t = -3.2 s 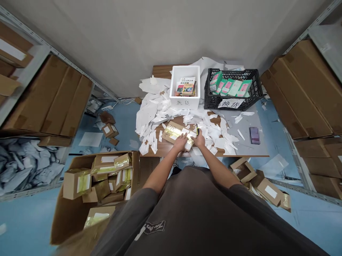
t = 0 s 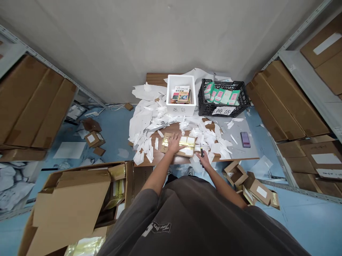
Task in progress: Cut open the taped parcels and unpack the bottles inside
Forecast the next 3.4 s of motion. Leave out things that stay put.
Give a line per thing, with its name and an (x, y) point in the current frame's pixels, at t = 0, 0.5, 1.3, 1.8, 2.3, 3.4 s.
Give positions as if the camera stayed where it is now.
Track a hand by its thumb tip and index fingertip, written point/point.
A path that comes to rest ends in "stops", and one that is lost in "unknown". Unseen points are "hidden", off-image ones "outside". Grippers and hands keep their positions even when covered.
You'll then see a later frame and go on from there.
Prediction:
yellow and black utility knife: hidden (189, 130) (192, 135) (195, 139) (199, 146) (196, 149)
left hand: (186, 146)/(182, 134) (171, 150)/(163, 146) (173, 154)/(179, 145) (182, 155)/(183, 142) stops

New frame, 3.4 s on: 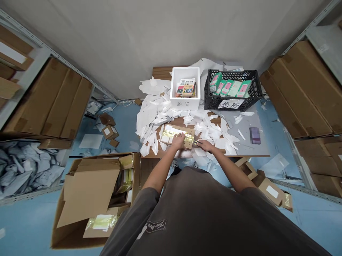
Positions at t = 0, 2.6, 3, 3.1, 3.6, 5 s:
small taped cardboard parcel: (178, 137) (183, 135) (184, 136) (184, 136) (169, 129) (174, 129)
yellow and black utility knife: (198, 144) (190, 143) (201, 143) (198, 144) (182, 141) hidden
left hand: (186, 150)/(186, 135) (178, 142)/(175, 138) (180, 145)/(178, 141) (180, 145)/(178, 140) (170, 142)/(167, 140) (172, 137)/(166, 123)
right hand: (196, 144)/(199, 146) (185, 140)/(184, 136) (197, 140)/(196, 138) (196, 140)/(195, 140) (177, 138)/(177, 136) (171, 131)/(173, 127)

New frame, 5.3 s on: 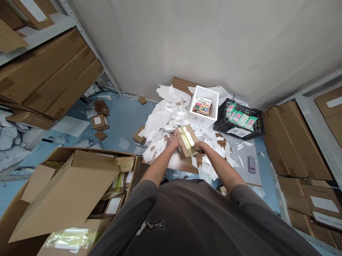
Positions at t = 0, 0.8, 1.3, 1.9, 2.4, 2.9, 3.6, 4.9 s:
small taped cardboard parcel: (188, 140) (191, 144) (189, 145) (188, 148) stops
yellow and black utility knife: hidden hidden (206, 145) (204, 158) (209, 166) (206, 165) (202, 161) (205, 160)
left hand: (184, 149)/(179, 134) (188, 153)/(179, 138) (193, 161)/(197, 151) (190, 163)/(195, 149) (190, 163)/(195, 149) (192, 155)/(195, 140) (193, 150)/(194, 142) (192, 151)/(188, 140)

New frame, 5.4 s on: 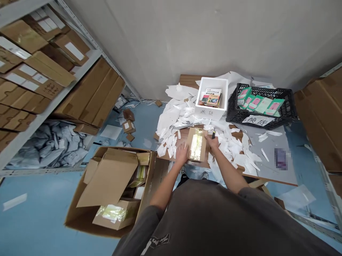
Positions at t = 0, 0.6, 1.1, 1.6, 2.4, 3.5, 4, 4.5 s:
small taped cardboard parcel: (197, 144) (196, 141) (194, 144) (194, 145) (194, 144) (194, 144) (194, 144) (189, 137)
yellow and black utility knife: (213, 136) (214, 137) (217, 147) (214, 150) hidden (222, 155) (227, 156) (228, 157)
left hand: (189, 153)/(189, 145) (197, 158)/(204, 146) (206, 160)/(203, 143) (201, 159)/(202, 143) (201, 148)/(199, 133) (200, 144)/(198, 137) (201, 146)/(198, 136) (183, 147)/(179, 137)
right hand: (204, 137)/(211, 137) (205, 140)/(214, 139) (213, 146)/(214, 150) (215, 151)/(218, 152) unknown

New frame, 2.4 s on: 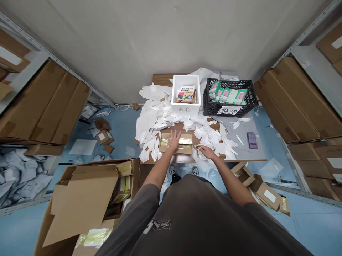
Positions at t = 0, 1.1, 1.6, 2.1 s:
small taped cardboard parcel: (176, 143) (176, 144) (176, 144) (170, 137)
left hand: (184, 145)/(180, 132) (182, 142)/(179, 135) (183, 143)/(179, 134) (165, 148)/(160, 139)

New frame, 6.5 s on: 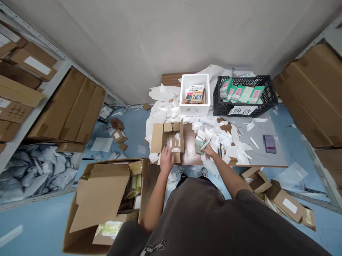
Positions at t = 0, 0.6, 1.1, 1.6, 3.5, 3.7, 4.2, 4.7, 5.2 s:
green and pink product box: (201, 144) (207, 149) (204, 147) (203, 148) (204, 149) (204, 152) (208, 156) stops
light green bottle: hidden hidden hidden hidden (206, 145) (208, 140) (210, 132) stops
left hand: (172, 157)/(172, 146) (202, 153)/(206, 145) (202, 144)/(199, 137) (202, 147)/(204, 140) (206, 156)/(203, 141) (208, 151)/(200, 131) (212, 147)/(202, 124) (215, 148)/(204, 123) (216, 150)/(202, 125)
right hand: (199, 149)/(200, 142) (211, 155)/(210, 143) (203, 152)/(202, 141) unknown

